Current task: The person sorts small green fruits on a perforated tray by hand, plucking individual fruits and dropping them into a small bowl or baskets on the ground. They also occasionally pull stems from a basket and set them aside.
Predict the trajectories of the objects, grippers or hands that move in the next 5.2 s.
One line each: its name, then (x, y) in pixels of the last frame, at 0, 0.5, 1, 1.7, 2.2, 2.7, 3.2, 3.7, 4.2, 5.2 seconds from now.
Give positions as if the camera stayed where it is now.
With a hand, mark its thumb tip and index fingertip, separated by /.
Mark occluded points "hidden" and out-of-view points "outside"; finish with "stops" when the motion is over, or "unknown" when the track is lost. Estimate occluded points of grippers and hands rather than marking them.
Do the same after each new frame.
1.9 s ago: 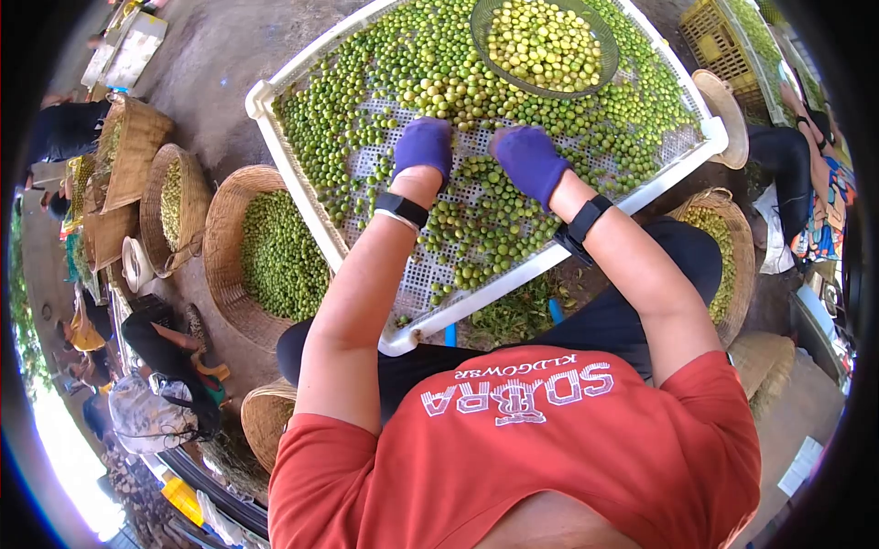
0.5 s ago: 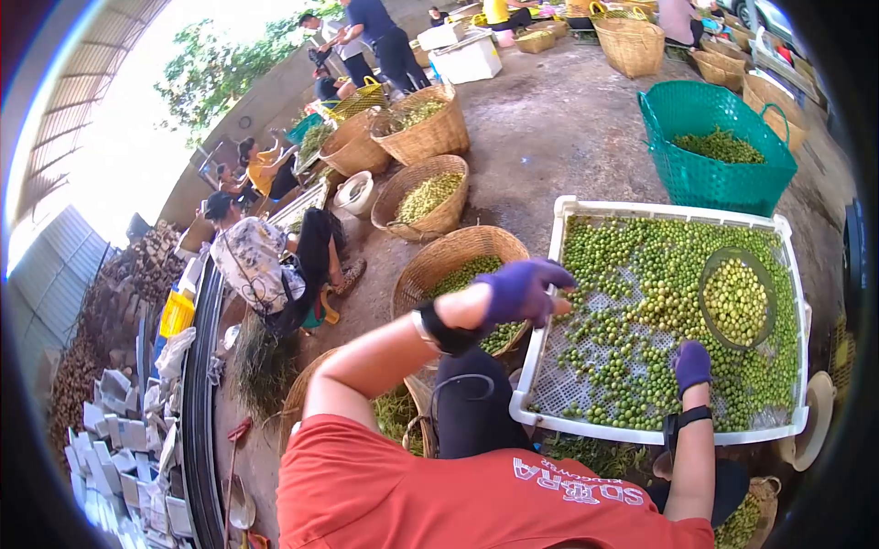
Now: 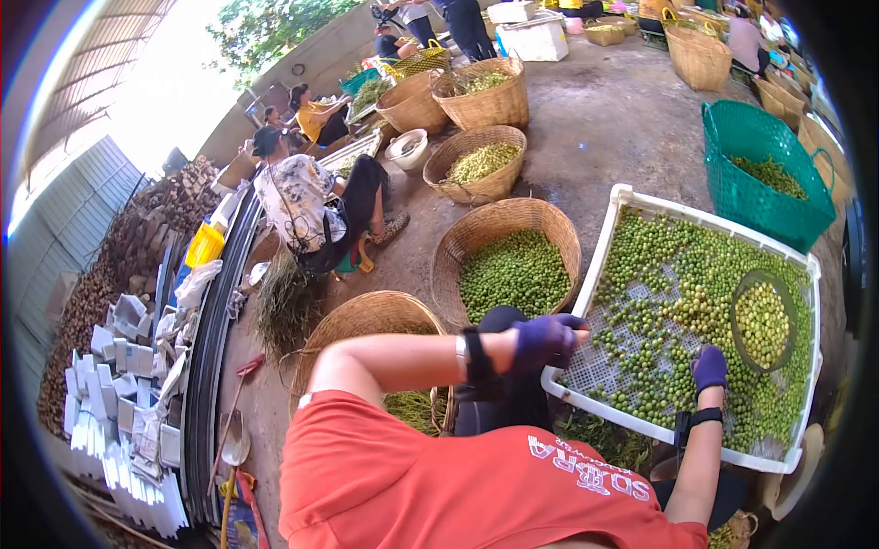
small yellow-green fruit: hidden hidden (689, 323) (662, 330) (651, 336) (652, 337) (654, 338) (655, 339) (655, 336) (655, 329)
left hand: (585, 329)/(592, 326) (635, 292)/(633, 275) (659, 326)/(660, 322) (659, 327)/(659, 329) (653, 340)/(653, 336) (642, 346)/(648, 336) (648, 333)/(652, 329) (656, 339)/(653, 340) stops
right hand: (698, 358)/(703, 357) (704, 365)/(709, 364) (685, 331)/(683, 330) (674, 333)/(665, 331) (662, 339)/(657, 339) (666, 338)/(659, 336) (669, 338)/(662, 336) (656, 343)/(659, 333) (651, 339)/(657, 323) (664, 338)/(663, 326)

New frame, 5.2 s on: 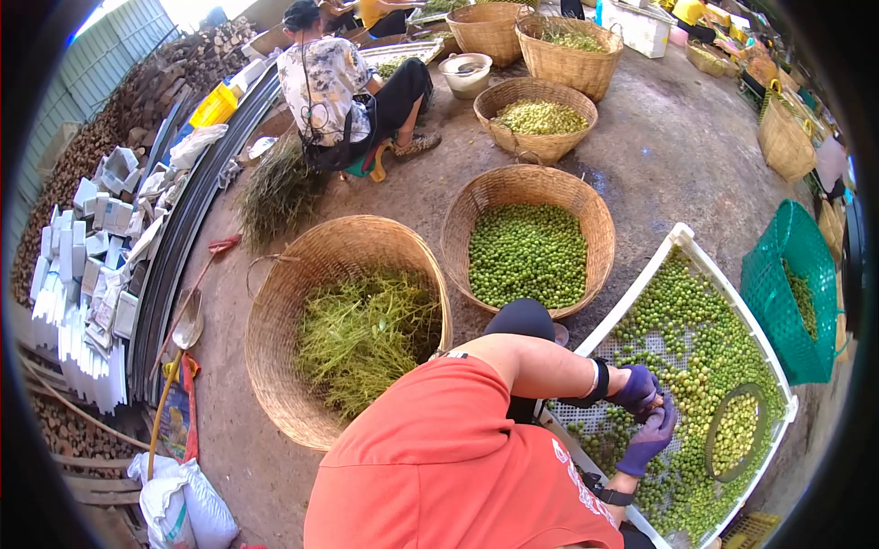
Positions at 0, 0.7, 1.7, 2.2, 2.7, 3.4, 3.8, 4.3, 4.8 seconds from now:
left hand: (657, 408)/(651, 407) (653, 406)/(654, 402) (648, 414)/(651, 401) (648, 384)/(652, 378) (642, 378)/(654, 378) (632, 382)/(634, 382) (639, 369)/(645, 366) (639, 380)/(641, 373) (643, 375)/(643, 371)
right hand: (660, 413)/(665, 399) (662, 411)/(664, 398) (654, 405)/(659, 397) (732, 422)/(742, 417) (653, 404)/(651, 403) (670, 393)/(671, 393) (669, 372)/(668, 368) (685, 400)/(688, 401) (699, 400)/(703, 399)

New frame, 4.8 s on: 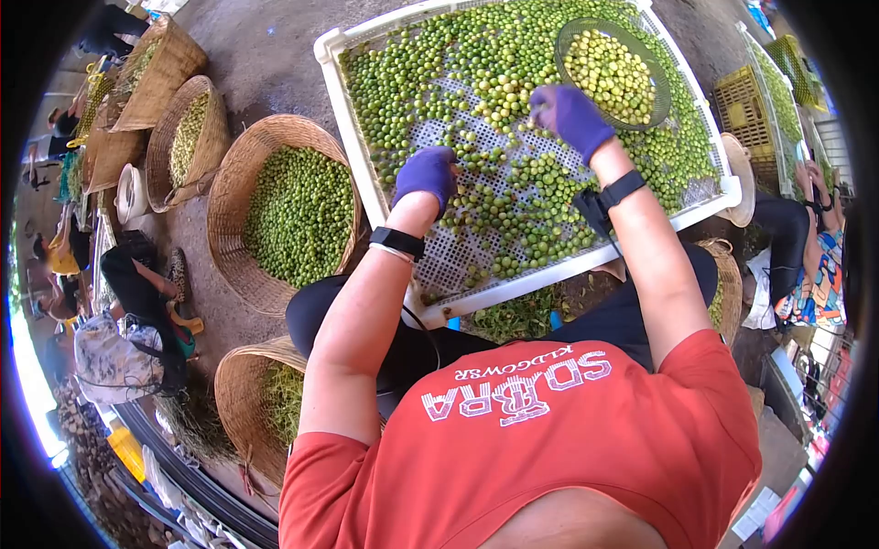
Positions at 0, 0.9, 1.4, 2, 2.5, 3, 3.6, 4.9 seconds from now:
handful of small green fruits: hidden hidden hidden (448, 172) (414, 152) (379, 132) hidden hidden
left hand: (454, 172)/(451, 167) (460, 149)/(465, 137) (448, 183)/(453, 170) (445, 185)/(448, 177) (394, 119)/(390, 116) (382, 130)/(382, 128) (389, 152)/(389, 152) (460, 136)/(459, 128)
right hand: (532, 111)/(536, 103) (448, 127)/(443, 122) (518, 220)/(515, 225) (458, 137)/(461, 132) (472, 88)/(466, 77) (464, 96)/(461, 92) (465, 116)/(463, 113) (484, 120)/(481, 115)

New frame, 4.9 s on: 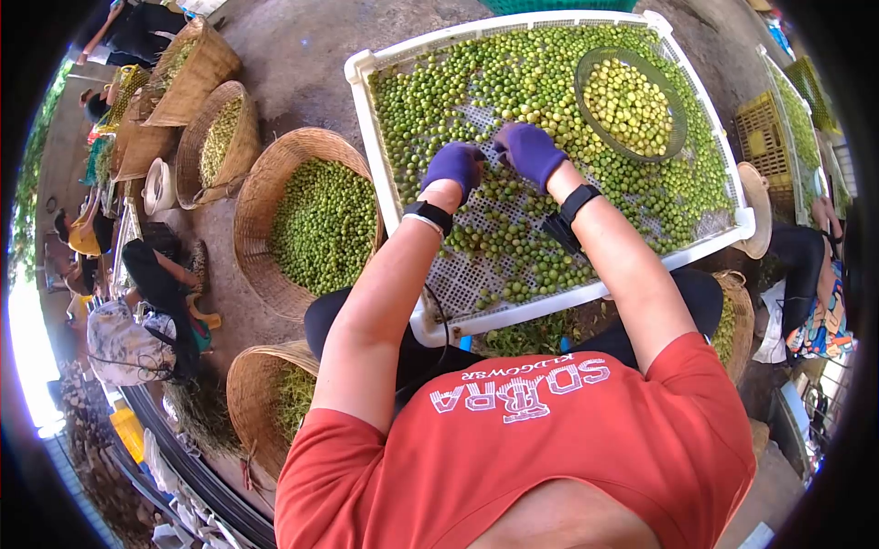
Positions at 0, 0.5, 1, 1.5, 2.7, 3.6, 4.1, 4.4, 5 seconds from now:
handful of small green fruits: hidden hidden hidden (494, 153) hidden hidden (502, 177) (512, 183) (531, 196)
left hand: (479, 163)/(479, 155) (473, 162)/(474, 157) (502, 167)/(500, 159) (500, 151)/(503, 144) (533, 171)/(535, 162) (519, 191)/(520, 188) (516, 173)/(517, 180) (548, 203)/(547, 200) (534, 193)/(531, 194)
right hand: (503, 148)/(501, 143) (509, 169)/(512, 158) (520, 166)/(519, 158) (547, 143)/(553, 138) (568, 162)/(569, 159) (559, 180)/(557, 173) (577, 182)/(575, 177) (571, 188)/(571, 180) (599, 161)/(598, 146)

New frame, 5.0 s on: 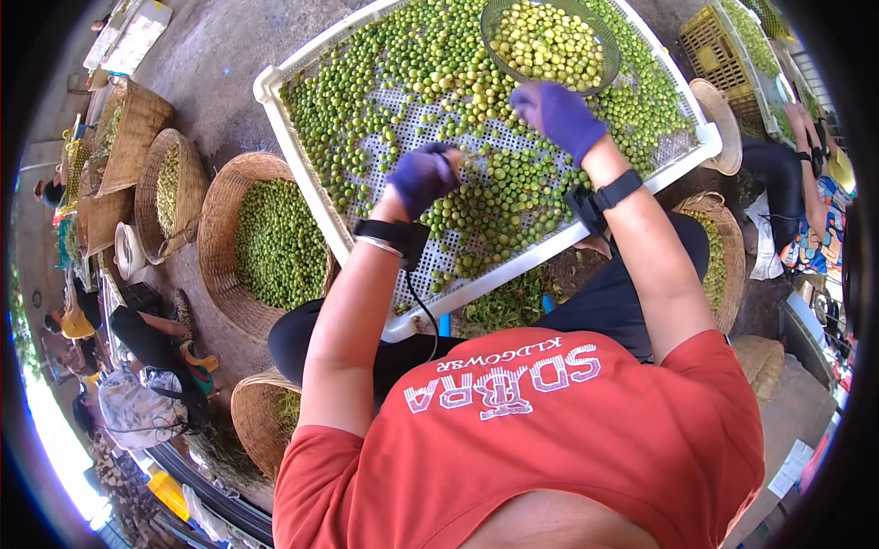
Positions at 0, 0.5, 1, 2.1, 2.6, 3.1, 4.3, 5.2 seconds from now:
handful of small green fruits: (456, 165) (409, 119) hidden hidden (416, 114) hidden hidden (372, 162)
left hand: (458, 161)/(455, 163) (408, 109)/(407, 116) (423, 160)/(422, 151) (425, 122)/(431, 114) (421, 110)/(421, 107) (462, 190)/(464, 188) (416, 162)/(421, 155) (362, 143)/(371, 151)
right hand: (520, 110)/(517, 94) (502, 146)/(500, 133) (490, 178)/(490, 176) (479, 120)/(478, 115) (473, 123)/(472, 117) (496, 115)/(498, 107) (482, 81)/(479, 68) (410, 130)/(405, 128)

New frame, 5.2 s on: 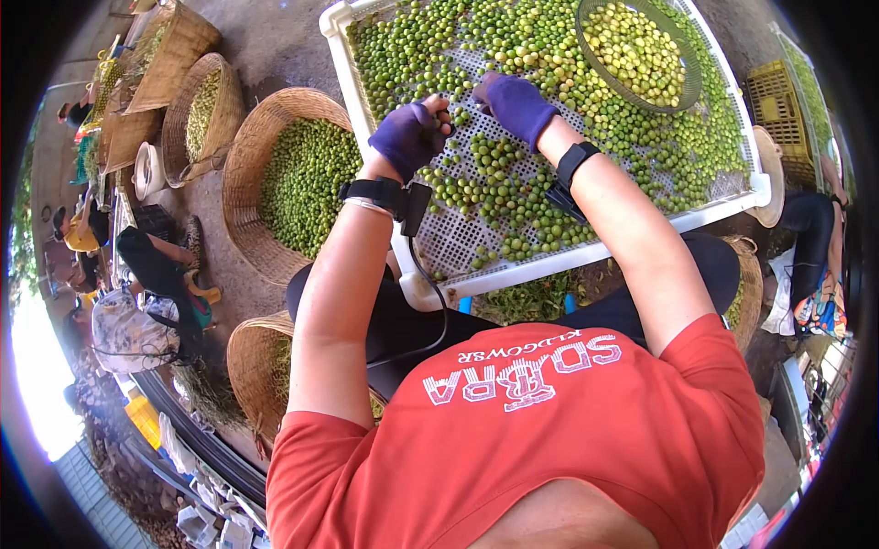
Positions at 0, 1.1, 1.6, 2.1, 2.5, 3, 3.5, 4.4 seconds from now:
left hand: (436, 98)/(443, 108) (471, 166)/(475, 158) (455, 172)/(451, 165) (444, 204)/(441, 188) (453, 199)/(451, 198) (453, 195)/(452, 197) (448, 199)/(452, 190) (462, 176)/(462, 167)
right hand: (486, 97)/(481, 94) (545, 170)/(537, 168) (506, 219)/(504, 217) (465, 189)/(465, 189) (468, 185)/(468, 184) (464, 144)/(461, 134) (485, 183)/(481, 183) (541, 134)/(532, 127)

